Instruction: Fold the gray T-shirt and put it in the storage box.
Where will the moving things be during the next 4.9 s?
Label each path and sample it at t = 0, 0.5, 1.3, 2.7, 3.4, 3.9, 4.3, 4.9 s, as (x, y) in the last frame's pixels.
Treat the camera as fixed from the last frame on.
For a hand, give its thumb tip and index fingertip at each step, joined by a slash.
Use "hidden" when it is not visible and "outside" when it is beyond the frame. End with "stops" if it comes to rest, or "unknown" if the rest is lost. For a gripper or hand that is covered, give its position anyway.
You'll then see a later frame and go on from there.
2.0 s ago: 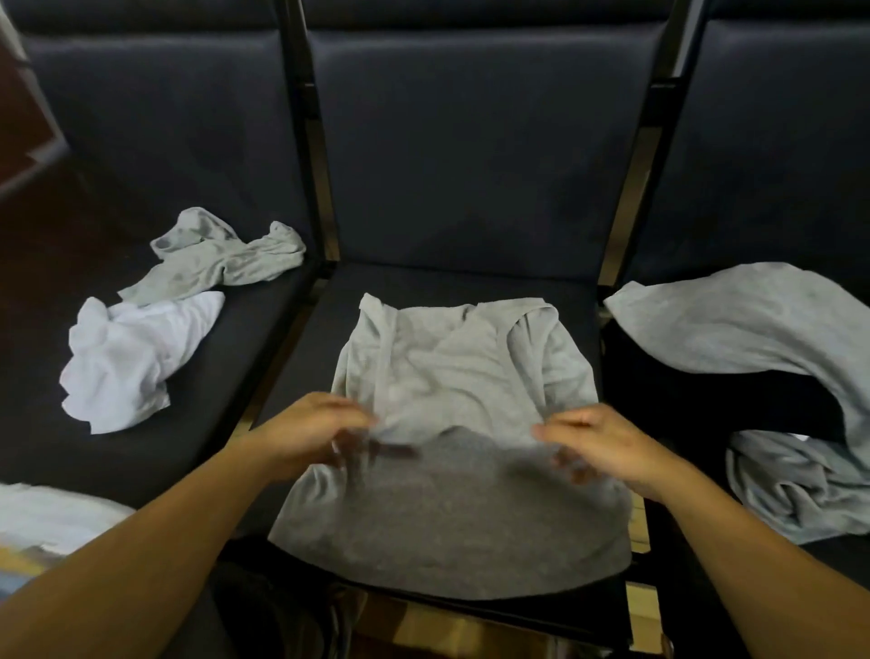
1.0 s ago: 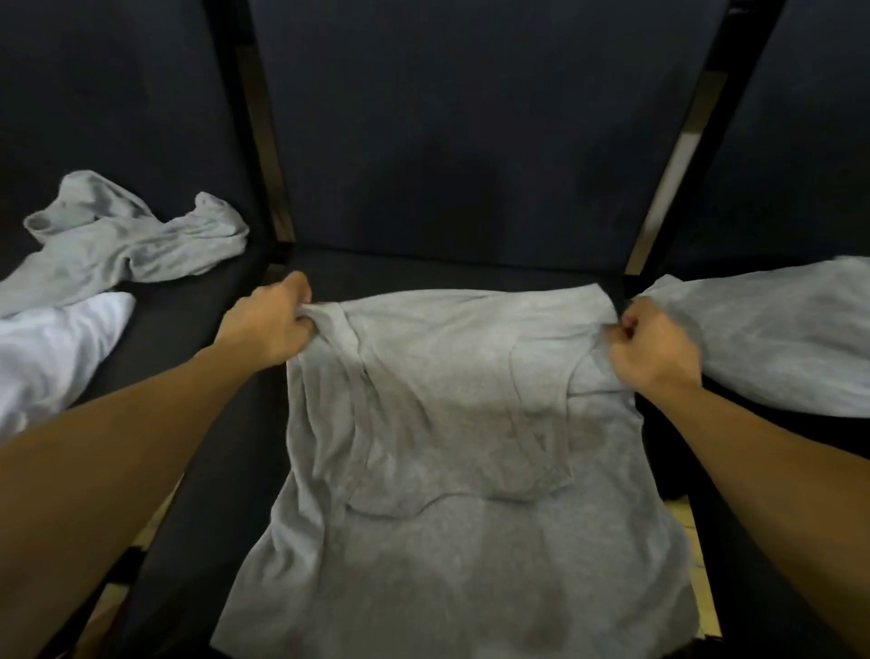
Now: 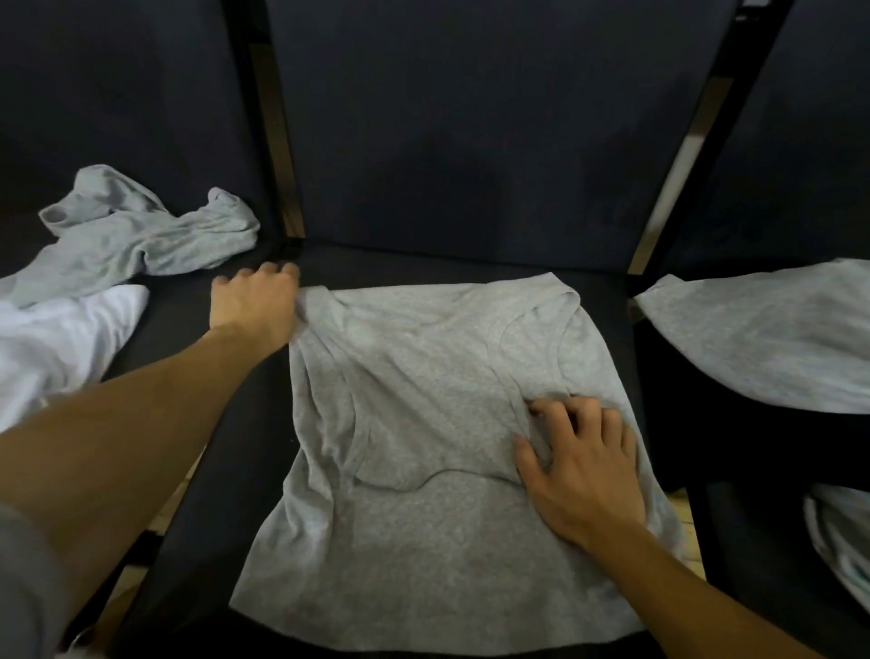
gray sleeveless T-shirt: (451, 462) (462, 466) (497, 500) (483, 494) (506, 480) (479, 555) (469, 507) (469, 482)
left hand: (288, 306)/(286, 279) (305, 502)/(274, 511) (323, 567)/(313, 592) (295, 548)/(227, 518) (341, 410)/(333, 425) (300, 485)/(287, 514) (258, 417)/(276, 446) (307, 417)/(305, 380)
right hand: (520, 442)/(538, 413) (527, 481)/(541, 426) (501, 645)/(483, 560) (565, 488)/(571, 469) (636, 463)/(623, 467) (574, 466)/(623, 505) (629, 418)/(636, 445) (608, 413)/(622, 403)

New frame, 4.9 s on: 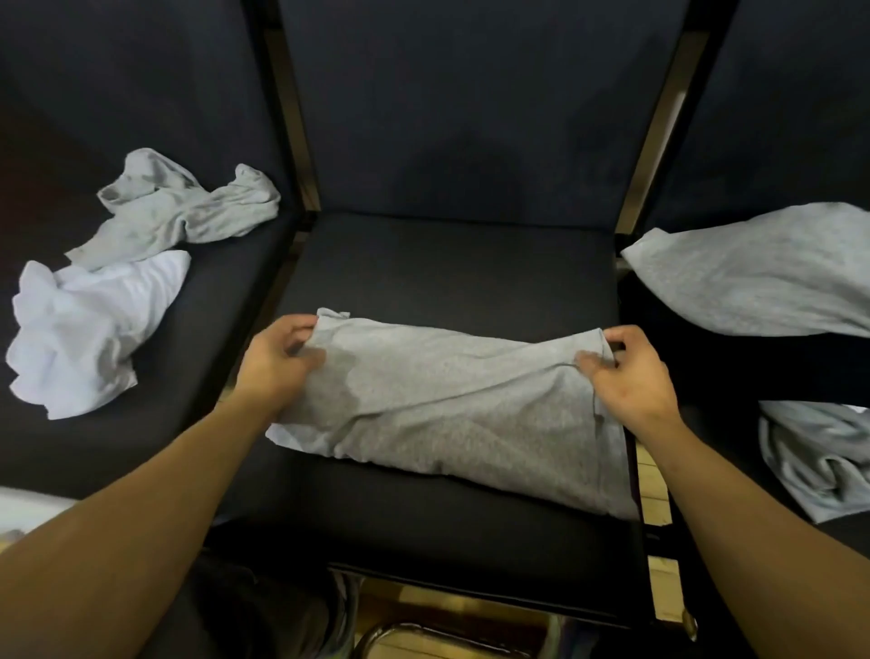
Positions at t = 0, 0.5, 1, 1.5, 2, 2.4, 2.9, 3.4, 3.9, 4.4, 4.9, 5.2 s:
gray sleeveless T-shirt: (459, 408) (463, 399) (463, 394) (468, 397) (461, 393) (420, 369) (395, 385) (452, 416) (458, 410) (459, 403) (461, 405) (464, 408)
left hand: (323, 354)/(321, 324) (397, 383)/(388, 336) (403, 388)/(387, 334) (478, 438)/(461, 364) (486, 483)/(441, 396) (487, 476)/(437, 390) (478, 479)/(455, 441) (425, 416)/(411, 432) (388, 385)/(392, 421) (452, 400)/(434, 354) (419, 398)/(373, 356) (427, 407)/(400, 375)
right hand: (583, 349)/(597, 341) (582, 402)/(610, 432) (628, 464)/(674, 485) (602, 439)/(642, 445) (572, 425)/(590, 430) (468, 308)/(464, 307) (396, 392)/(384, 362) (487, 427)/(495, 409) (524, 349)/(527, 351) (484, 409)/(475, 364) (507, 402)/(531, 354) (487, 418)/(473, 388)

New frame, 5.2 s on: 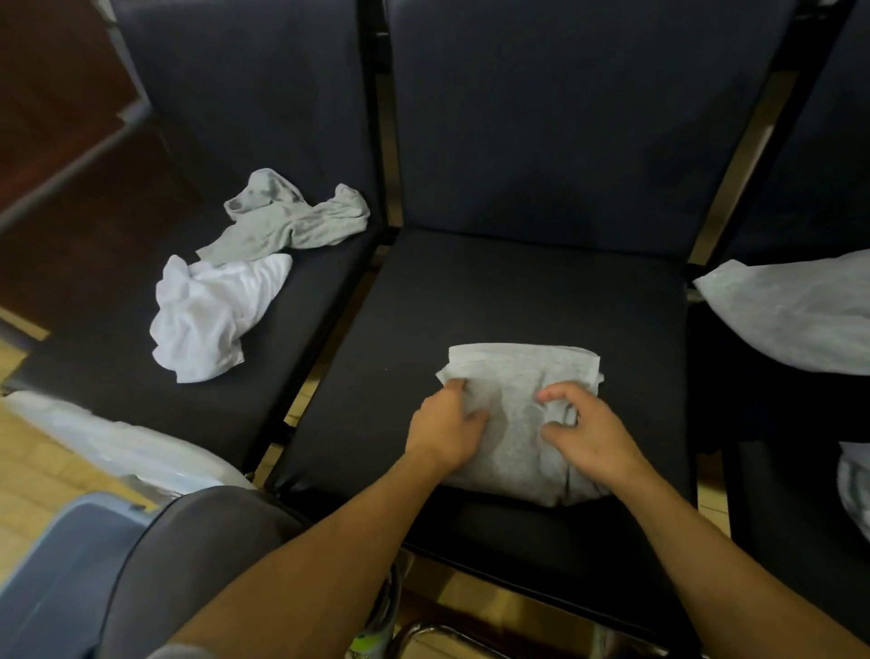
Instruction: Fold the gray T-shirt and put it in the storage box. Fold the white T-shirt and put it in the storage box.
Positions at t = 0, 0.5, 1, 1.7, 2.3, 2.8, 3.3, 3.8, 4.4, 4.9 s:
gray sleeveless T-shirt: (519, 419) (532, 394) (356, 362) outside (202, 592) (215, 591) (215, 591) hidden hidden hidden
white sleeveless T-shirt: (211, 312) (211, 312) (211, 312) (211, 312) (211, 312) (211, 312) (211, 312) (215, 306) (122, 193) (187, 89)
left hand: (487, 408)/(464, 378) (459, 399)/(477, 353) (182, 504)/(188, 328) outside (157, 647)/(102, 615) (45, 647)/(13, 637) outside (168, 317)/(165, 311) outside unknown
right hand: (543, 425)/(532, 396) (553, 412)/(544, 340) (385, 463)/(333, 257) outside (203, 572)/(151, 558) (69, 558)/(69, 535) outside (198, 334)/(220, 332) (107, 99)/(111, 139) unknown

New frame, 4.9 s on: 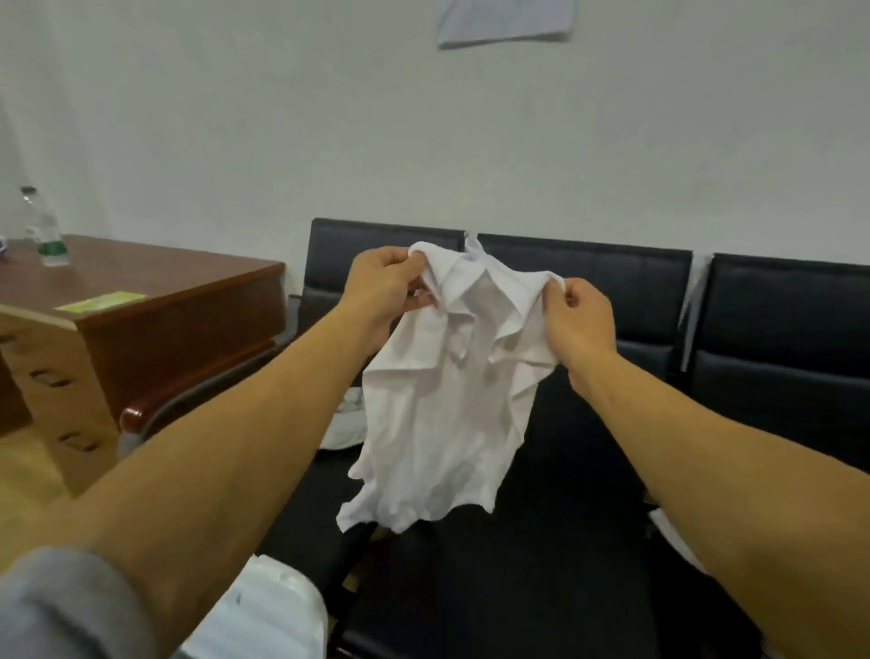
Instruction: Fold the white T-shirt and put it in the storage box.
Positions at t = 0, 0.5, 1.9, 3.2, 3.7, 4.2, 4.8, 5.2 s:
white sleeveless T-shirt: (446, 387) (667, 515) (596, 529) (615, 437) (579, 385) (567, 458) (536, 586) (536, 593)
left hand: (421, 259)/(429, 263) (578, 354)/(580, 343) (545, 451)/(542, 456) (610, 291)/(622, 296) (468, 259)/(469, 254) (469, 440)/(471, 445) (492, 587)/(477, 551) (479, 511)/(465, 508)
right hand: (553, 280)/(542, 296) (707, 370)/(697, 395) (685, 419)/(683, 418) (640, 307)/(629, 303) (730, 265)/(728, 267) (684, 505)/(678, 508) (590, 621)/(596, 591) (602, 544)/(612, 541)

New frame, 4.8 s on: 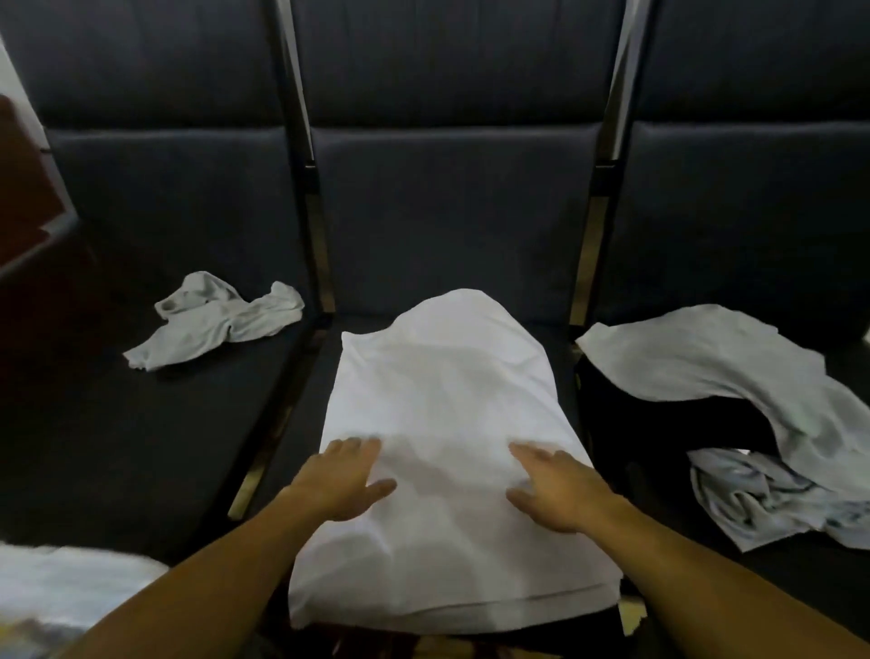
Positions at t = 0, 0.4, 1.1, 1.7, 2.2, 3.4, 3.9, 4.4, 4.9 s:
white sleeveless T-shirt: (449, 462) (452, 463) (445, 409) (438, 372) (441, 426) (435, 451) (458, 447) (499, 443) (419, 459)
left hand: (396, 480)/(379, 440) (376, 394)/(362, 391) (332, 290)/(333, 284) (280, 431)/(300, 429) (353, 523)/(340, 514) (318, 565)/(303, 523) (394, 468)/(386, 471) (463, 477)/(465, 442) (394, 528)/(385, 471)
right hand: (508, 486)/(515, 447) (521, 394)/(532, 385) (526, 267)/(531, 266) (565, 436)/(583, 427) (518, 513)/(526, 498) (492, 516)/(494, 504) (457, 560)/(456, 504) (527, 498)/(527, 504) (517, 487)/(496, 478)

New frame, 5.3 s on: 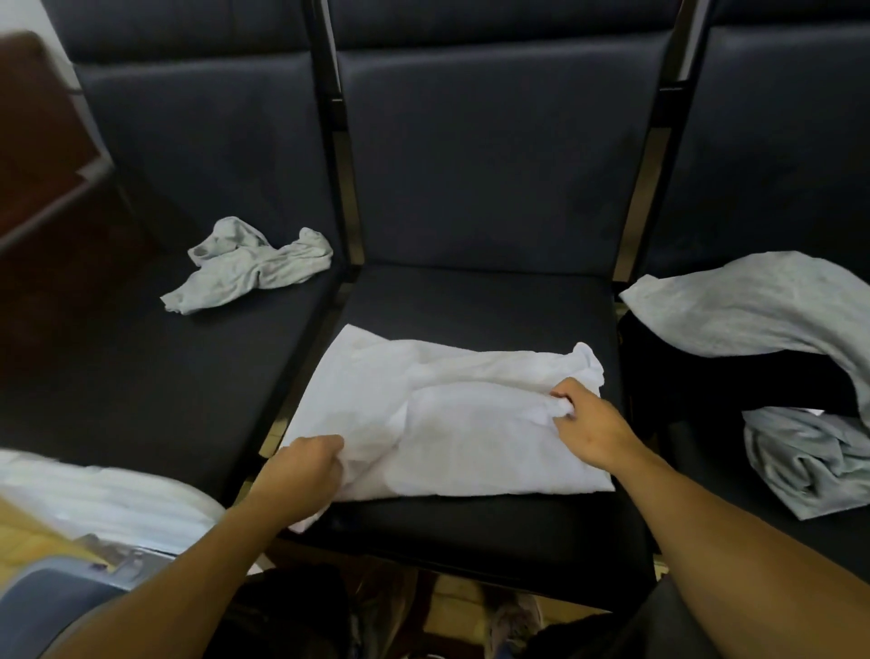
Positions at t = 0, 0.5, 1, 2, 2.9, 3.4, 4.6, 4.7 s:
white sleeveless T-shirt: (446, 419) (457, 419) (462, 386) (460, 400) (458, 400) (383, 391) (440, 432) (440, 426)
left hand: (327, 454)/(329, 472) (337, 375)/(338, 374) (348, 325)/(345, 331) (451, 415)/(437, 371) (508, 475)/(470, 402) (504, 462)/(462, 399) (401, 412)/(395, 426) (399, 387)/(397, 400)
right hand: (559, 409)/(554, 411) (595, 367)/(599, 395) (588, 314)/(595, 332) (556, 408)/(573, 364) (567, 401)/(565, 371) (426, 320)/(424, 283) (464, 416)/(464, 387) (470, 398)/(471, 368)

